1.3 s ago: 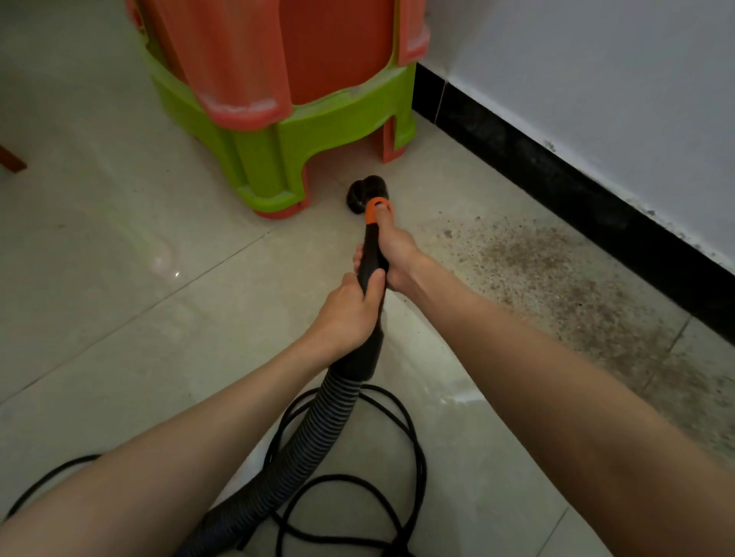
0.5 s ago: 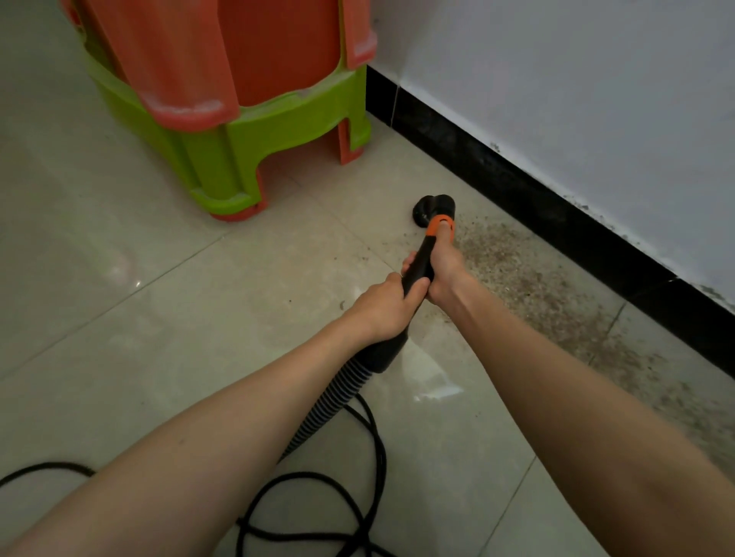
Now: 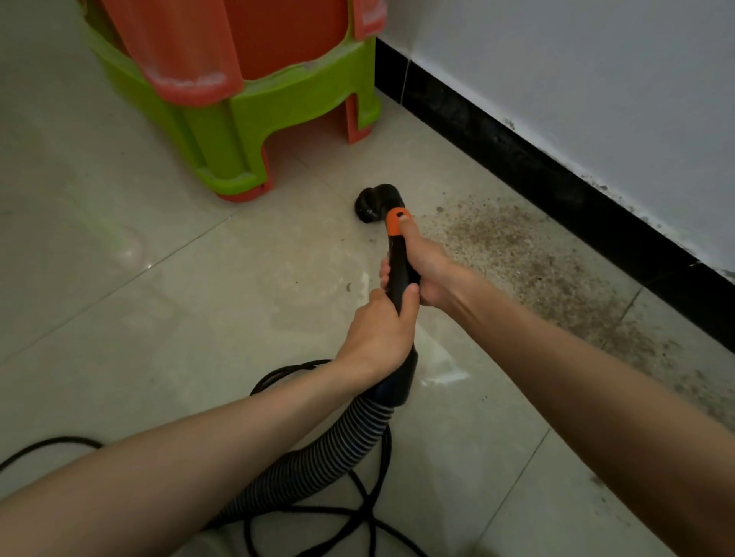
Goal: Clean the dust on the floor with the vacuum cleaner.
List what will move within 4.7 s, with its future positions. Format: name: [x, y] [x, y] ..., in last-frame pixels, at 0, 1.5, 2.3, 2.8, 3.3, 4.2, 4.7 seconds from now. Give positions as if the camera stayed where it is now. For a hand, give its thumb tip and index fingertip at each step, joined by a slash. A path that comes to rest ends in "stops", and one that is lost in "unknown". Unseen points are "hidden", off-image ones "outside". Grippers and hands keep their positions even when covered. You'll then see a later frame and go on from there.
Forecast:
black vacuum hose with orange-collared handle and nozzle: [400, 276] [410, 312] [443, 330] [431, 288] [432, 270] [446, 247] [448, 228]
left hand: [412, 281]/[396, 303] [423, 322]/[405, 351] [450, 341]/[431, 371] [438, 293]/[418, 325] [433, 271]/[418, 299] [446, 247]/[431, 271] [453, 227]/[443, 248]
right hand: [395, 221]/[386, 252] [395, 256]/[392, 286] [437, 278]/[430, 303] [437, 241]/[427, 262] [449, 220]/[437, 240] [469, 199]/[454, 220] [460, 173]/[451, 197]

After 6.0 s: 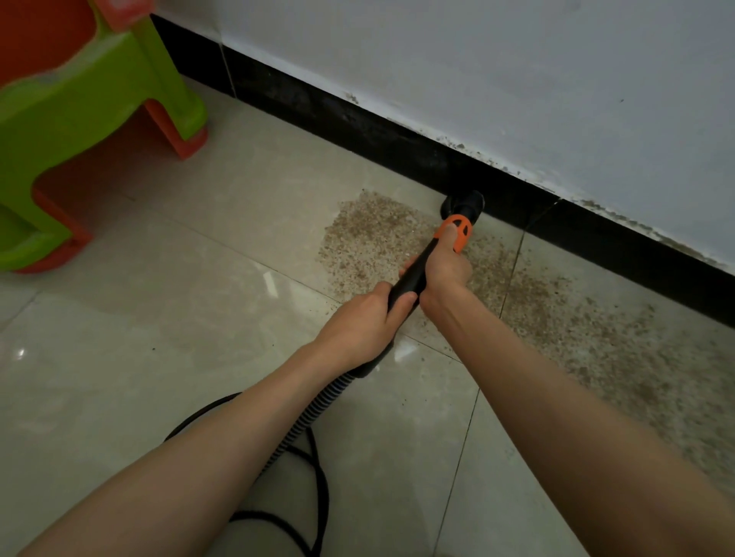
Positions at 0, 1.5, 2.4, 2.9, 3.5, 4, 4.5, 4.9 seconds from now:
black vacuum hose with orange-collared handle and nozzle: [410, 283] [331, 262] [429, 281] [349, 283] [273, 278] [315, 295] [384, 310] [408, 309]
left hand: [411, 290]/[394, 304] [327, 262]/[338, 290] [435, 282]/[431, 314] [349, 250]/[353, 285] [260, 272]/[279, 305] [307, 279]/[325, 318] [382, 284]/[394, 328] [412, 282]/[415, 332]
right hand: [445, 228]/[424, 254] [343, 195]/[340, 226] [452, 219]/[444, 248] [362, 190]/[361, 221] [287, 205]/[262, 239] [334, 224]/[309, 256] [406, 235]/[380, 264] [438, 238]/[408, 265]

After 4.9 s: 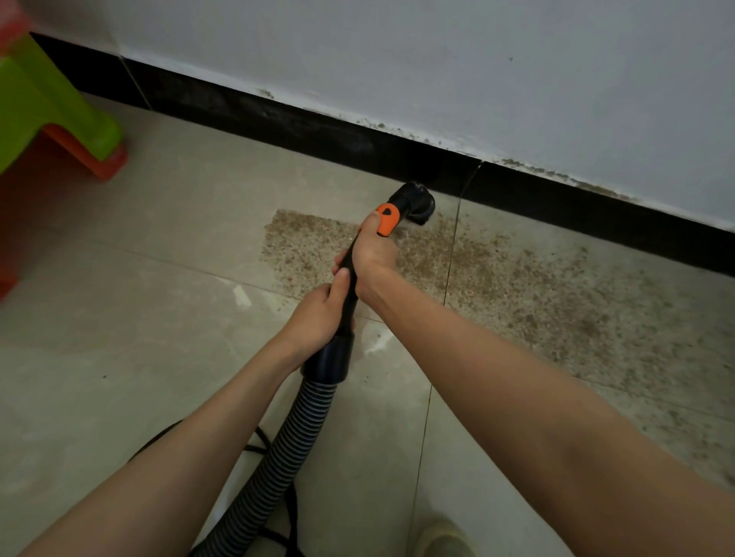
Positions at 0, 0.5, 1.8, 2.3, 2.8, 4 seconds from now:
black vacuum hose with orange-collared handle and nozzle: [350, 289] [232, 292] [286, 317] [338, 307] [216, 314] [260, 372]
left hand: [345, 263]/[360, 310] [211, 263]/[246, 302] [272, 288]/[298, 333] [332, 276]/[351, 321] [196, 279]/[232, 328] [242, 344]/[273, 384]
right hand: [369, 218]/[344, 248] [237, 207]/[221, 242] [295, 231]/[273, 268] [355, 227]/[333, 260] [222, 226]/[201, 268] [257, 276]/[243, 317]

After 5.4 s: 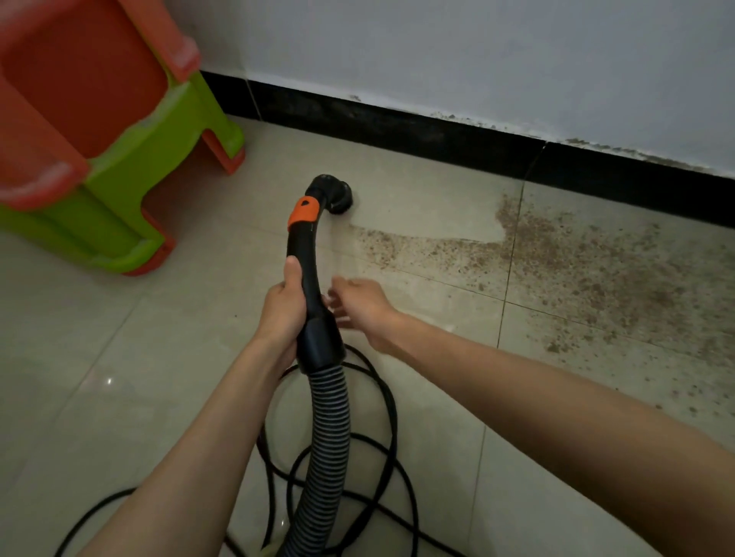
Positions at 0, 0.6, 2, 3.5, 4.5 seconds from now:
black vacuum hose with orange-collared handle and nozzle: [311, 289] [303, 286] [375, 311] [395, 351] [411, 342]
left hand: [293, 256]/[322, 288] [296, 224]/[313, 256] [358, 256]/[378, 287] [367, 295]/[389, 320] [399, 266]/[398, 295]
right hand: [333, 278]/[325, 298] [296, 300]/[290, 331] [374, 320]/[375, 352] [395, 362]/[400, 397] [408, 360]/[410, 378]

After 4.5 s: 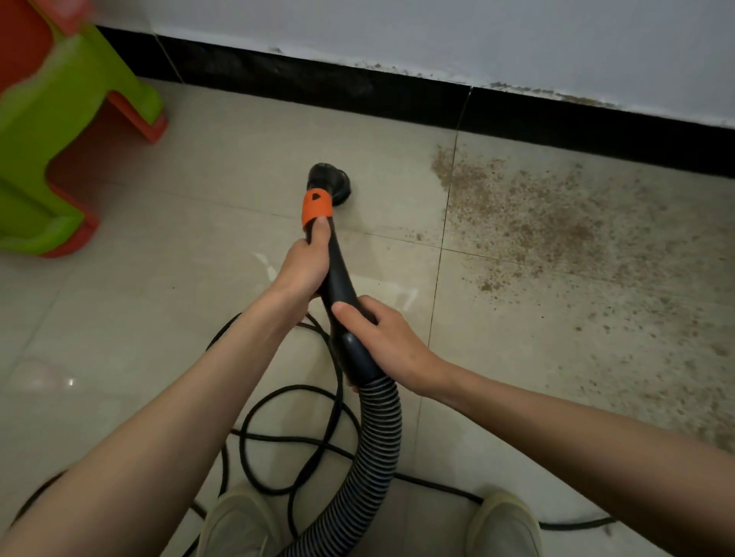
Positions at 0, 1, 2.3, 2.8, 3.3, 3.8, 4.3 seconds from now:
black vacuum hose with orange-collared handle and nozzle: [339, 287] [372, 305] [377, 340] [307, 351] [339, 355] [400, 379] [452, 379]
left hand: [322, 215]/[330, 246] [356, 251]/[372, 285] [358, 277]/[370, 301] [262, 296]/[283, 322] [312, 301]/[331, 317] [389, 327]/[399, 346] [457, 328]/[459, 354]
right hand: [330, 301]/[335, 318] [357, 310]/[366, 345] [365, 353]/[380, 383] [292, 362]/[321, 391] [334, 367]/[346, 402] [394, 383]/[391, 430] [451, 382]/[434, 418]

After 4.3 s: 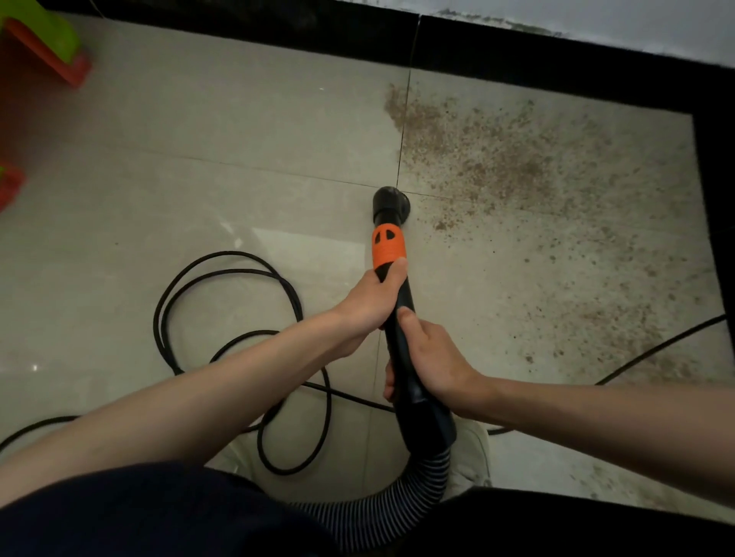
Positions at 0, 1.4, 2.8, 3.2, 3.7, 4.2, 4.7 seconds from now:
black vacuum hose with orange-collared handle and nozzle: [400, 306] [379, 167] [396, 186] [391, 153] [431, 163] [446, 175] [457, 170]
left hand: [403, 257]/[408, 284] [383, 79]/[388, 118] [385, 117]/[389, 145] [375, 88]/[381, 115] [418, 89]/[411, 119] [431, 99]/[426, 125] [450, 97]/[439, 123]
right hand: [398, 307]/[383, 342] [364, 179]/[373, 194] [390, 192]/[391, 217] [386, 151]/[392, 173] [429, 161]/[430, 181] [445, 175]/[447, 193] [456, 169]/[456, 187]

